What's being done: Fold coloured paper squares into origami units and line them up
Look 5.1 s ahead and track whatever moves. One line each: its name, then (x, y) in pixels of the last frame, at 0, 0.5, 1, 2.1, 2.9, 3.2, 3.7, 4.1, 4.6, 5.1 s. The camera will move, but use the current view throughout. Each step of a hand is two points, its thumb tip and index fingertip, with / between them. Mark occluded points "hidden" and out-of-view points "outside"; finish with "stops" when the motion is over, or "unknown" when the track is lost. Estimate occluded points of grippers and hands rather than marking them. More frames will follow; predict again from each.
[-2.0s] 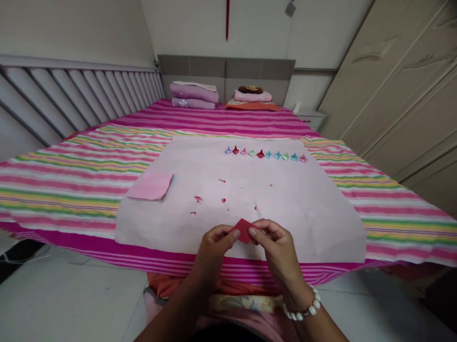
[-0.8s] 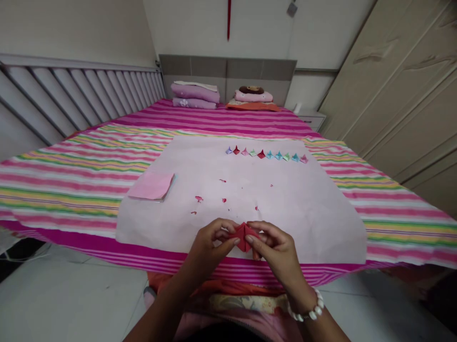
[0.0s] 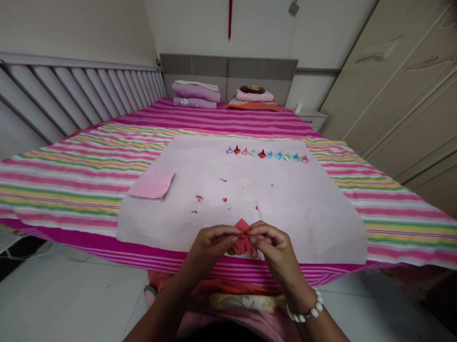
left hand: (239, 238)/(244, 234) (244, 240)/(242, 239) (242, 230)/(233, 215) (238, 231)/(246, 237) (234, 231)/(242, 234) (241, 236)/(239, 235) (234, 223)/(239, 226) (239, 232)/(241, 231) (241, 231)/(239, 231) (244, 235)/(246, 228)
right hand: (250, 238)/(249, 234) (246, 238)/(248, 235) (248, 231)/(255, 210) (252, 238)/(255, 238) (252, 239)/(251, 234) (246, 235)/(245, 226) (246, 230)/(243, 235) (252, 226)/(248, 239) (246, 230)/(243, 226) (245, 232)/(240, 225)

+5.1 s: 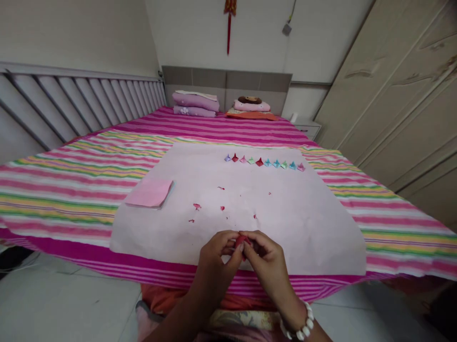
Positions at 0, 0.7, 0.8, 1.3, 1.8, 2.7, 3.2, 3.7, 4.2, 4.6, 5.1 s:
left hand: (242, 246)/(244, 237) (242, 244)/(243, 236) (241, 241)/(240, 236) (243, 241)/(239, 232) (240, 239)/(240, 238) (248, 242)/(239, 253) (241, 234)/(237, 248) (243, 244)/(239, 239) (243, 247)/(240, 246) (243, 246)/(242, 245) (243, 247)/(238, 251)
right hand: (243, 242)/(238, 235) (250, 240)/(248, 241) (249, 240)/(245, 246) (241, 244)/(246, 226) (246, 237)/(245, 240) (246, 234)/(248, 243) (251, 232)/(247, 231) (248, 243)/(250, 237) (243, 247)/(246, 241) (243, 246)/(246, 245) (246, 252)/(245, 252)

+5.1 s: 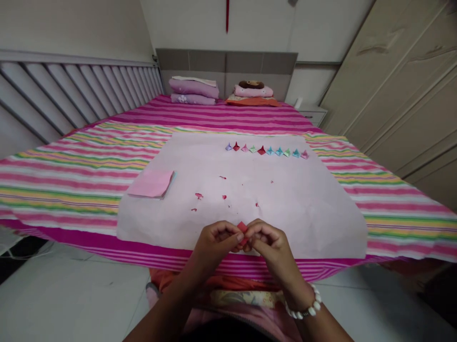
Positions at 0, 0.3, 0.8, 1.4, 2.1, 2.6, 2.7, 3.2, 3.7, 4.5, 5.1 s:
red folded origami paper: (242, 233) (240, 231) (242, 232) (244, 232) (241, 233) (241, 236) (242, 236) (246, 236) (239, 233) (243, 235) (242, 219)
left hand: (244, 234)/(240, 237) (245, 237)/(236, 234) (240, 231)/(234, 216) (243, 237)/(240, 233) (242, 233)/(241, 232) (242, 234)/(242, 232) (241, 235)/(242, 231) (246, 238)/(241, 238) (244, 238)/(240, 227) (241, 232)/(241, 239) (239, 212)/(240, 225)
right hand: (248, 238)/(247, 239) (244, 239)/(249, 236) (245, 233)/(249, 216) (253, 231)/(246, 215) (243, 233)/(245, 230) (243, 235)/(246, 231) (244, 235)/(247, 231) (249, 234)/(245, 224) (244, 235)/(246, 232) (245, 233)/(248, 237) (247, 215)/(250, 215)

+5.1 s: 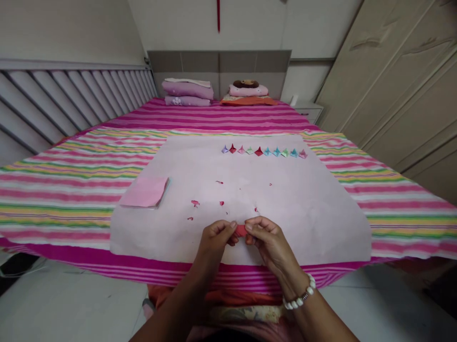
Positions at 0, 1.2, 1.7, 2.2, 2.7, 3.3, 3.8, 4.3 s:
red folded origami paper: (241, 230) (238, 191) (237, 193) (237, 193) (236, 192) (235, 188) (215, 146) (215, 148)
left hand: (237, 222)/(238, 236) (235, 194)/(239, 197) (235, 196)/(239, 201) (231, 196)/(233, 197) (230, 199)/(236, 199) (228, 195)/(230, 199) (211, 153)/(213, 154) (217, 151)/(214, 149)
right hand: (245, 226)/(248, 224) (241, 193)/(239, 191) (240, 194)/(238, 196) (244, 197)/(241, 197) (242, 195)/(241, 197) (243, 193)/(244, 187) (242, 195)/(243, 190) (241, 195)/(242, 191)

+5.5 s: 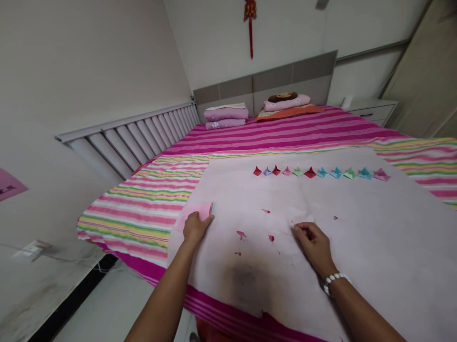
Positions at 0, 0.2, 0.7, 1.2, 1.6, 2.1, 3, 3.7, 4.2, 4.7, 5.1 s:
pink paper square: (199, 211) (199, 211) (200, 211) (199, 213) (199, 215) (198, 213) (207, 201) (303, 292) (304, 271) (284, 264) (279, 253)
left hand: (212, 215)/(201, 214) (212, 215)/(202, 216) (207, 216)/(200, 214) (203, 228)/(200, 220) (204, 235)/(201, 221) (203, 231)/(202, 223) (185, 204)/(184, 202) (274, 241)/(272, 246) (302, 271)/(291, 248) (253, 230)/(252, 227) (278, 246)/(282, 253)
right hand: (295, 227)/(295, 228) (295, 227)/(295, 228) (295, 227)/(296, 229) (295, 227)/(296, 230) (295, 228)/(295, 230) (295, 228)/(295, 230) (293, 224)/(294, 228) (291, 267)/(278, 231) (298, 246)/(292, 246) (300, 256)/(301, 262) (302, 254)/(295, 262)

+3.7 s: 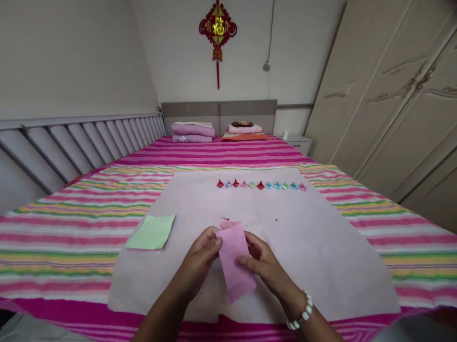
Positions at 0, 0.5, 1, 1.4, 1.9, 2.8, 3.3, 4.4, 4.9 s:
pink paper square: (236, 259) (244, 252) (231, 249) (229, 243) (230, 249) (230, 244) (232, 244) stops
left hand: (225, 237)/(225, 243) (248, 261)/(242, 246) (211, 233)/(211, 232) (230, 244)/(234, 250) (233, 251)/(239, 251) (229, 255)/(236, 259) (241, 264)/(242, 261) (234, 258)/(235, 265) (234, 260)/(237, 267)
right hand: (238, 257)/(231, 231) (245, 241)/(242, 243) (247, 250)/(248, 256) (249, 248)/(244, 257) (249, 265)/(237, 262) (245, 259)/(245, 264) (244, 254)/(247, 261) (242, 259)/(250, 267) (234, 264)/(237, 262)

